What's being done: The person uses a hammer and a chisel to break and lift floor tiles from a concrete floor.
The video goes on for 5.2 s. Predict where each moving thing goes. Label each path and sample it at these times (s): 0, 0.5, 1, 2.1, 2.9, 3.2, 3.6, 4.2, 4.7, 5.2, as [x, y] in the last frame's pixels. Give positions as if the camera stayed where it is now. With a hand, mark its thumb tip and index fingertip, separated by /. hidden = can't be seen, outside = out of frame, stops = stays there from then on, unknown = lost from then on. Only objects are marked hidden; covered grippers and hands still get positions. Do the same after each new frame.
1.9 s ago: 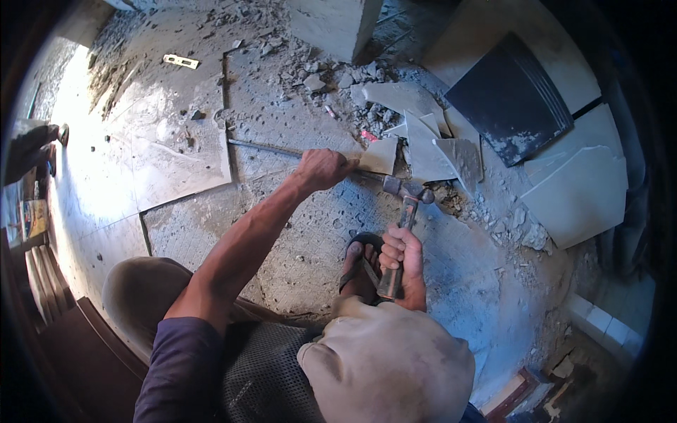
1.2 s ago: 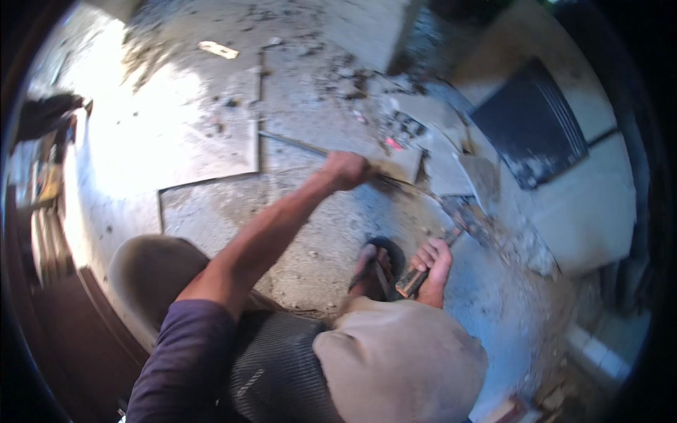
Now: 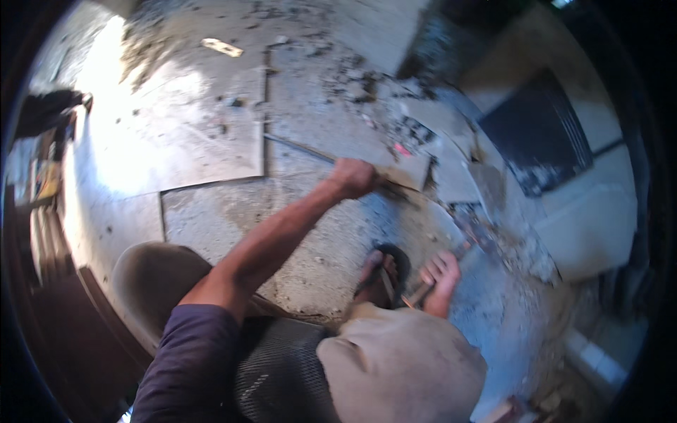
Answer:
long steel chisel: [338, 162] [339, 164] [343, 163] [334, 165] [342, 164] [336, 165] [344, 127] [168, 41] [24, 244] [23, 264]
ball-peen hammer: [450, 259] [462, 264] [452, 268] [435, 261] [445, 274] [450, 276] [444, 261] [394, 254] hidden hidden
large cream floor tile with chipped edge: [212, 122] [212, 122] [212, 122] [212, 122] [212, 122] [212, 122] [212, 122] [212, 122] [213, 121] [182, 107]
left hand: [385, 180]/[368, 183] [385, 181]/[364, 184] [390, 180]/[368, 184] [383, 181]/[361, 185] [391, 180]/[366, 186] [385, 181]/[360, 186] [393, 110]/[363, 133] unknown
right hand: [443, 251]/[445, 264] [431, 246]/[433, 260] [442, 254]/[445, 272] [422, 249]/[426, 262] [435, 260]/[438, 270] [443, 268]/[447, 277] [437, 259]/[440, 266] [413, 247]/[426, 234] [259, 146]/[271, 144] [203, 99]/[210, 90]

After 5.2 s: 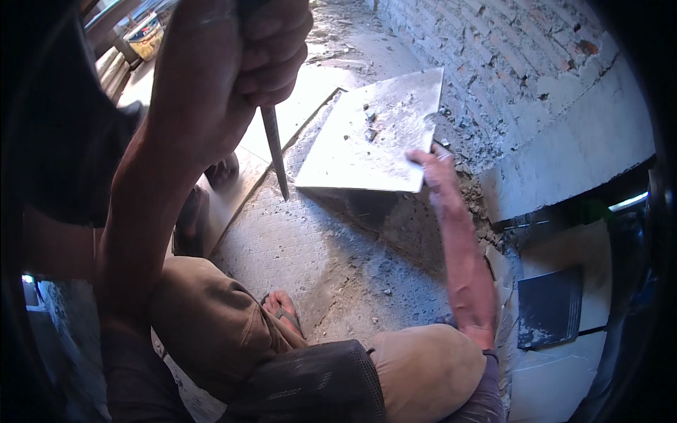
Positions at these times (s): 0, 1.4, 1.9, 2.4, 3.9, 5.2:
long steel chisel: [262, 85] hidden hidden [355, 44] [407, 65] [307, 204]
ball-peen hammer: hidden hidden [481, 330] [481, 330] [481, 330] [453, 317]
large cream floor tile with chipped edge: [376, 135] [410, 151] [525, 205] [583, 295] [565, 263] [559, 273]
right hand: [411, 155]/[413, 150] [439, 141]/[439, 126] [567, 211]/[574, 181] [602, 292]/[612, 280] [589, 272]/[601, 264] [453, 320]/[465, 318]

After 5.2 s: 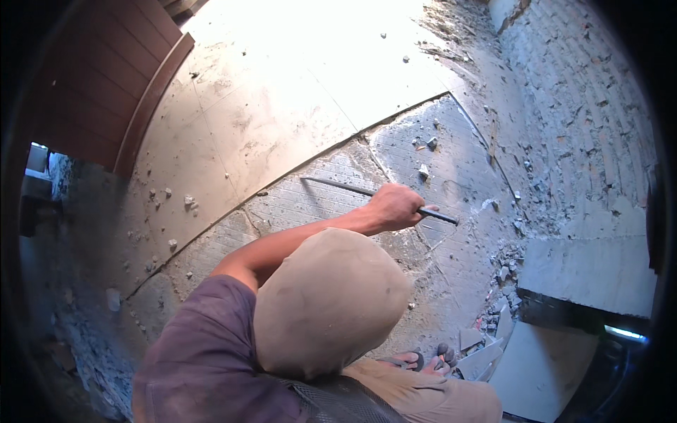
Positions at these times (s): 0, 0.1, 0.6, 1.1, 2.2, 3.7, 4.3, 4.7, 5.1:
long steel chisel: [383, 197] [386, 200] [401, 170] [417, 182] [404, 193] [425, 179] stops
ball-peen hammer: [441, 361] [442, 363] [456, 334] [438, 336] [521, 295] [500, 301] [515, 312] [488, 291] [471, 282]
left hand: [433, 215]/[411, 215] [434, 210]/[410, 214] [434, 174]/[422, 181] [458, 205]/[430, 204] [451, 217]/[421, 217] [458, 206]/[441, 201] [460, 210]/[441, 205] stops
right hand: [434, 359]/[443, 363] [440, 361]/[447, 365] [445, 332]/[450, 335] [427, 335]/[442, 331] [526, 286]/[530, 299] [489, 287]/[488, 293] [509, 297]/[504, 305] [476, 278]/[475, 288] [457, 266]/[456, 277]

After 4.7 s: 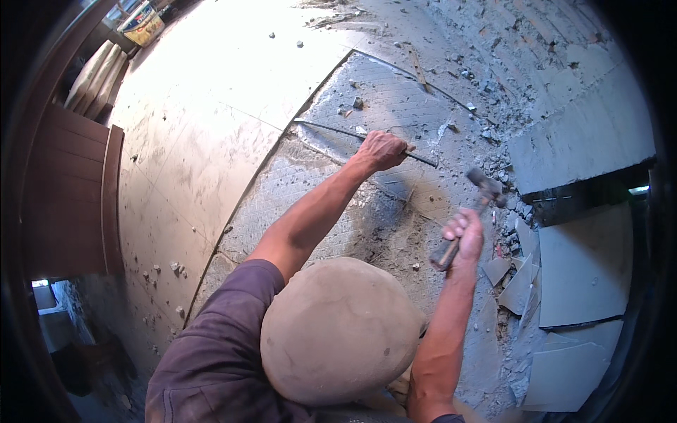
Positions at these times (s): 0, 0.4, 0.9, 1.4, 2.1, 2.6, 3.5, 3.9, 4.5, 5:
ball-peen hammer: [471, 216] [447, 214] [462, 221] [496, 236] [474, 231] [498, 237] [442, 224] [482, 230] [476, 230] [447, 218]
left hand: [414, 149]/[394, 155] [416, 151]/[396, 157] [413, 154]/[393, 159] [412, 158]/[394, 162] [405, 161]/[397, 161] [400, 162]/[397, 161] [397, 167]/[393, 161] stops
right hand: [466, 208]/[470, 220] [438, 205]/[442, 217] [450, 207]/[453, 216] [488, 216]/[490, 225] [469, 215]/[468, 223] [500, 223]/[500, 231] [445, 209]/[447, 217] [482, 215]/[483, 223] [477, 214]/[478, 223] [447, 204]/[453, 213]

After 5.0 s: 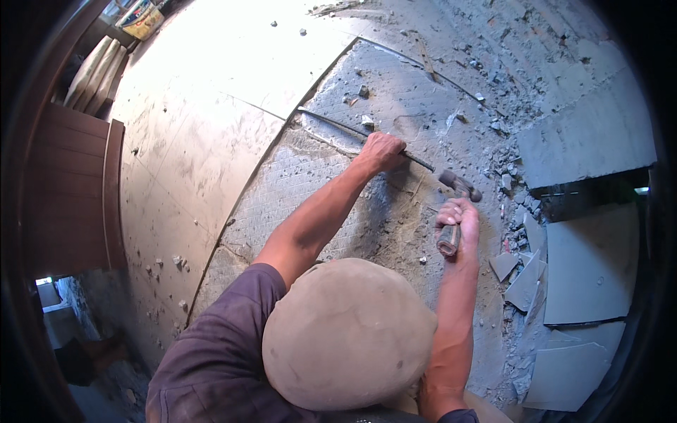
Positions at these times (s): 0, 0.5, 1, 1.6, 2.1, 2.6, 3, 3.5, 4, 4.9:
ball-peen hammer: [455, 211] [446, 211] [505, 227] [505, 222] [462, 214] [447, 206] [509, 217] [462, 210] [443, 208] [459, 212]
left hand: [401, 159]/[396, 153] [401, 164]/[398, 139] [399, 162]/[394, 137] stops
right hand: [456, 197]/[461, 207] [445, 196]/[449, 205] [503, 207]/[504, 215] [510, 205]/[508, 214] [462, 198]/[467, 206] [452, 198]/[456, 206] [512, 202]/[513, 210] [464, 196]/[470, 206] [446, 195]/[451, 206] [459, 193]/[466, 205]

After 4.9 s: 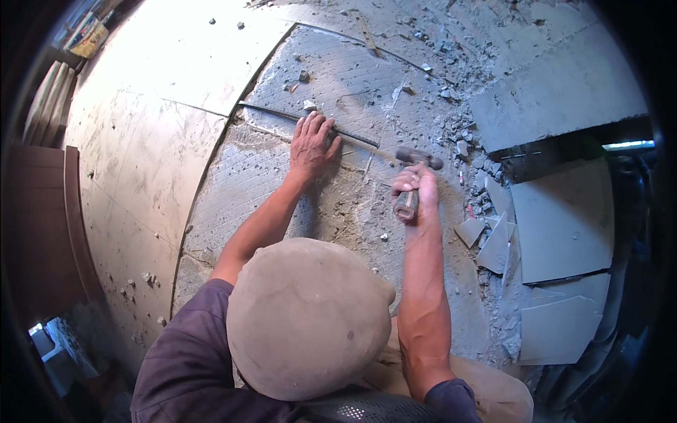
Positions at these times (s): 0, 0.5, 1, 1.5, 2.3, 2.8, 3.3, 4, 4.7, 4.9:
long steel chisel: [311, 122] [307, 122] [310, 123] [310, 121] [296, 144] [296, 143] [265, 164] [266, 169] [231, 178] [231, 180]
ball-peen hammer: [413, 184] [392, 180] [412, 176] [409, 180] [414, 180] [417, 174] stops
left hand: [339, 139]/[332, 119] [341, 138]/[332, 119] [355, 142]/[344, 129] [354, 144]/[343, 131] [331, 176]/[328, 159] [327, 178]/[325, 162] [289, 223]/[288, 198] [294, 232]/[296, 226] [234, 254]/[238, 243] [236, 249]/[230, 237]
right hand: [411, 165]/[419, 176] [395, 166]/[401, 176] [406, 165]/[414, 175] [404, 167]/[412, 177] [409, 165]/[417, 176] [414, 159]/[422, 170] [416, 161]/[422, 169] [415, 155]/[421, 165] stops

